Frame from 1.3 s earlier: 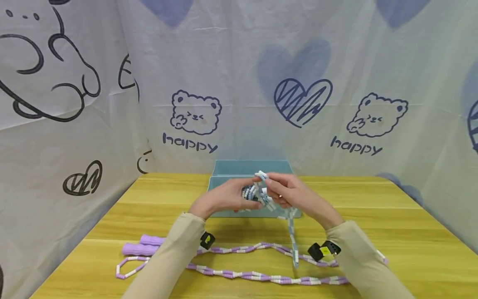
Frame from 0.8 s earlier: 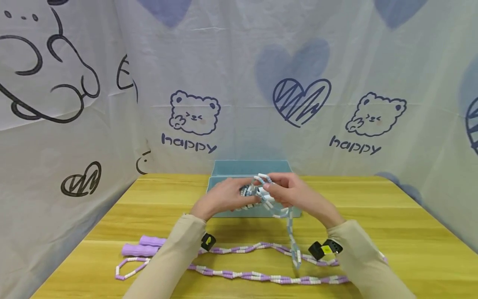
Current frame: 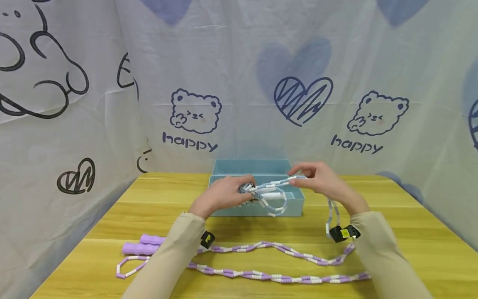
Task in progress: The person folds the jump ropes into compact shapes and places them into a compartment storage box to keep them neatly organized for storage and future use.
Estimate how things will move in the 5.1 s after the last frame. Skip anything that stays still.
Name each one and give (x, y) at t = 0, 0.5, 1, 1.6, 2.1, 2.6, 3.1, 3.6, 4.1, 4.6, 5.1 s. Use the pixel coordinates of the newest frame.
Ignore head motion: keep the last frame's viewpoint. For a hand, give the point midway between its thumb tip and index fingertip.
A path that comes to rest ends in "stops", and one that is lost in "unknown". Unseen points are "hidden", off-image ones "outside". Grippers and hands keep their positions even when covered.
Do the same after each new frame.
blue and white beaded jump rope: (256, 192) (258, 196) (257, 199) (260, 196) (263, 193) (259, 184) (251, 175) (249, 172) (248, 172) (249, 174) (252, 187)
left hand: (253, 191) (255, 195) (256, 194) (259, 191) (263, 185) (260, 182) (254, 173) (250, 169) (249, 170) (251, 174) (254, 187)
right hand: (285, 178) (305, 177) (304, 168) (301, 174) (298, 181) (295, 186) (290, 192) (289, 193) (274, 203) (276, 209) (260, 195)

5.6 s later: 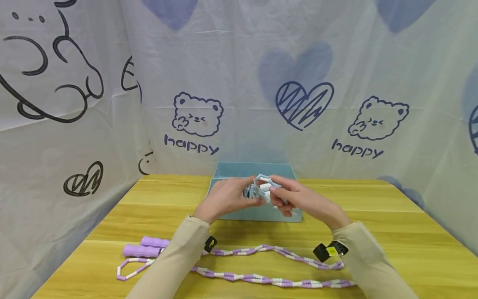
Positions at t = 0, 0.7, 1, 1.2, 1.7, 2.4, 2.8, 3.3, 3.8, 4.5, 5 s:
blue and white beaded jump rope: (256, 190) (261, 198) (264, 199) (264, 198) (265, 195) (258, 178) (262, 182) (260, 184) (260, 182) (257, 178) (243, 175)
left hand: (261, 187) (261, 190) (268, 189) (269, 189) (269, 189) (256, 175) (258, 179) (257, 180) (259, 177) (258, 178) (245, 170)
right hand: (263, 186) (283, 172) (287, 174) (286, 177) (286, 182) (280, 175) (275, 180) (272, 180) (271, 180) (279, 170) (246, 188)

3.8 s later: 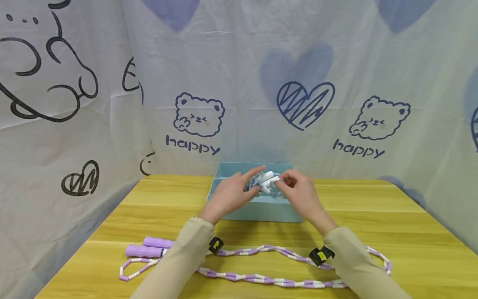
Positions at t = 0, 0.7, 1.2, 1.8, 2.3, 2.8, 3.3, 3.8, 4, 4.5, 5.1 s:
blue and white beaded jump rope: (261, 182) (259, 178) (245, 176) (246, 177) (244, 172) (232, 169) (233, 171) (235, 172) (235, 169) (249, 156) (261, 168)
left hand: (260, 177) (260, 178) (246, 170) (247, 169) (243, 170) (232, 165) (232, 167) (234, 168) (231, 164) (244, 156) (253, 162)
right hand: (273, 181) (280, 170) (247, 188) (243, 193) (243, 196) (277, 178) stops

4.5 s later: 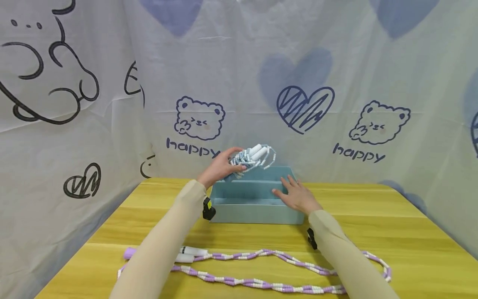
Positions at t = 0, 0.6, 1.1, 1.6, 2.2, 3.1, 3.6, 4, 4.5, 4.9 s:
blue and white beaded jump rope: (249, 159) (261, 171) (261, 174) (263, 179) (258, 179) stops
left hand: (243, 159) (253, 165) (255, 169) (254, 177) (251, 175) (231, 167) (204, 169) (194, 203) (185, 246) (181, 244)

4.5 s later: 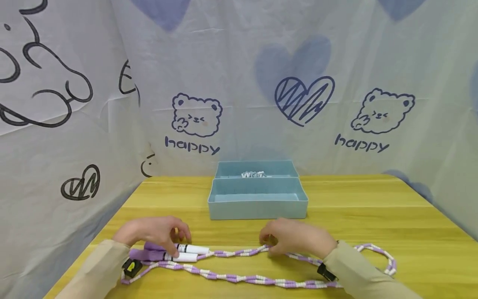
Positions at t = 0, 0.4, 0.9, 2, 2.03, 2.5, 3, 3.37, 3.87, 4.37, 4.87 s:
purple and white beaded jump rope: (241, 252) (239, 247) (240, 219) (248, 201) (248, 202) (249, 199) (247, 169) (253, 149) (281, 172) (273, 181) (263, 183)
left hand: (186, 244) (182, 242) (188, 227) (218, 219) (218, 219) (218, 215) (225, 183) (247, 162) (270, 180) (260, 187) (252, 189)
right hand: (260, 243) (265, 243) (268, 221) (303, 171) (304, 170) (313, 161) (320, 149) (305, 153) (269, 167) (284, 163) (285, 175)

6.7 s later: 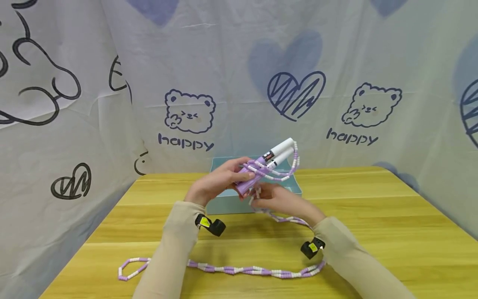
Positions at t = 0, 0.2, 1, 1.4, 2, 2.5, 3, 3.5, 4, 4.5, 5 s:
purple and white beaded jump rope: (262, 166) (256, 166) (243, 166) (261, 186) (266, 197) (262, 191) (268, 182) (268, 179) (257, 166) (245, 155) (247, 164)
left hand: (253, 170) (249, 170) (235, 169) (253, 187) (258, 194) (254, 190) (262, 183) (261, 175) (249, 167) (237, 161) (242, 167)
right hand: (248, 192) (252, 199) (251, 208) (263, 183) (277, 169) (285, 170) unknown

